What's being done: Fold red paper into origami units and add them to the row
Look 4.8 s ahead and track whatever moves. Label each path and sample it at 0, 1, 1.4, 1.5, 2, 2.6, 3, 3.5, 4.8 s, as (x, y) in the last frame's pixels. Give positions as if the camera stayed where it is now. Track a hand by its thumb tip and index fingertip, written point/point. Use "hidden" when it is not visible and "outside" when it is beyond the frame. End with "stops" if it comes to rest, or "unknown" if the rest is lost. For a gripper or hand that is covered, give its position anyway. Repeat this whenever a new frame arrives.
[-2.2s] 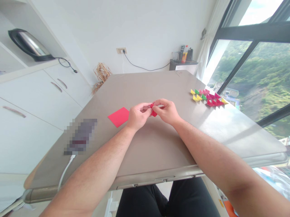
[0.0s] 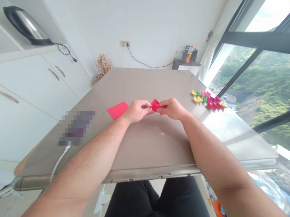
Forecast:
left hand: (155, 110)/(154, 110) (154, 110)/(151, 112) (155, 108)/(154, 107) (154, 107)/(154, 107) (154, 104)/(152, 106) stops
right hand: (157, 110)/(159, 113) (157, 111)/(159, 112) (157, 111)/(159, 112) (157, 111)/(158, 113) (154, 105)/(156, 109) (155, 105)/(154, 105) (156, 105)/(154, 105) (156, 106)/(154, 106) (156, 105)/(151, 105)

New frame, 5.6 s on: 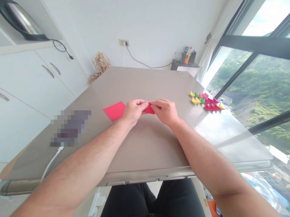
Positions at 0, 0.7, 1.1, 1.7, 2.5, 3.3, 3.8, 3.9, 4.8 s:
folded red origami paper: (150, 108) (149, 109) (148, 109) (147, 106) (147, 106) (155, 119) (155, 119) (155, 120) (155, 124)
left hand: (151, 103)/(150, 104) (150, 104)/(150, 104) (149, 103)/(148, 104) (144, 100)/(145, 102) (142, 99)/(143, 102) (153, 115)/(152, 116) (152, 118)/(150, 119) (152, 119)/(152, 118) (152, 123)/(150, 124)
right hand: (155, 106)/(149, 107) (154, 106)/(150, 109) (154, 106)/(149, 109) (149, 108)/(152, 105) (151, 104)/(151, 110) (157, 115)/(158, 118) (157, 116)/(157, 118) (156, 117)/(157, 119) (156, 119)/(158, 122)

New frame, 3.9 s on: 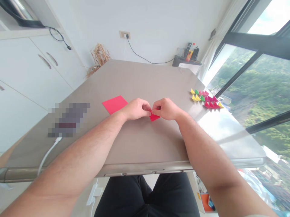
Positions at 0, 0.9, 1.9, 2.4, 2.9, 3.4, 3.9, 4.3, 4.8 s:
folded red origami paper: (154, 116) (154, 119) (146, 92) (147, 91) (148, 91) (152, 93) (147, 99) stops
left hand: (151, 115)/(151, 114) (150, 119)/(149, 119) (147, 97)/(145, 98) (149, 96)/(147, 99) (148, 95)/(147, 99) (151, 97)/(150, 102) (151, 96)/(150, 96) stops
right hand: (155, 112)/(156, 115) (155, 114)/(156, 117) (151, 100)/(149, 99) (153, 98)/(149, 98) (153, 94)/(152, 98) (154, 93)/(154, 99) (149, 98)/(151, 105) stops

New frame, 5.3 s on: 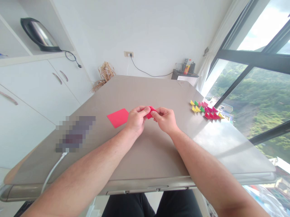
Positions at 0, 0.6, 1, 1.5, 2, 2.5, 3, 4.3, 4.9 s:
right hand: (152, 112)/(153, 117) (154, 111)/(155, 115) (154, 111)/(154, 114) (154, 111)/(153, 115) (154, 111)/(154, 112) (154, 112)/(154, 115) (155, 113)/(154, 116) (152, 109)/(153, 111) (155, 109)/(156, 113)

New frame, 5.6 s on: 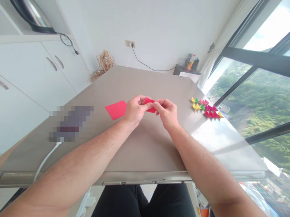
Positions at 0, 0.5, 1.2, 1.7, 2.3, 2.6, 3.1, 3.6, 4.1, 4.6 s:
left hand: (155, 103)/(151, 100) (155, 104)/(151, 101) (153, 103)/(151, 99) (153, 106)/(150, 97) (150, 104)/(151, 96) (151, 103)/(150, 95) (150, 104)/(150, 99) (149, 104)/(150, 99) (148, 104)/(151, 100) (146, 104)/(148, 101)
right hand: (155, 103)/(156, 106) (154, 103)/(156, 109) (154, 104)/(157, 110) (156, 104)/(157, 100) (156, 105)/(155, 101) (157, 105)/(156, 100) (157, 107)/(154, 102) (160, 107)/(154, 102) (160, 107)/(154, 102) (159, 107)/(152, 103)

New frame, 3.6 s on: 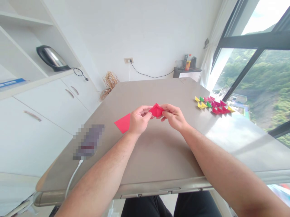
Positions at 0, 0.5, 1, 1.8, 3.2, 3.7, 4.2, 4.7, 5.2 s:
left hand: (153, 113)/(153, 108) (151, 113)/(154, 108) (150, 114)/(152, 111) (153, 112)/(150, 111) (158, 113)/(155, 115) stops
right hand: (164, 114)/(157, 110) (164, 114)/(157, 111) (162, 114)/(155, 112) (162, 115)/(157, 115) (156, 113)/(156, 115) (157, 112)/(157, 115) (158, 114)/(160, 116) stops

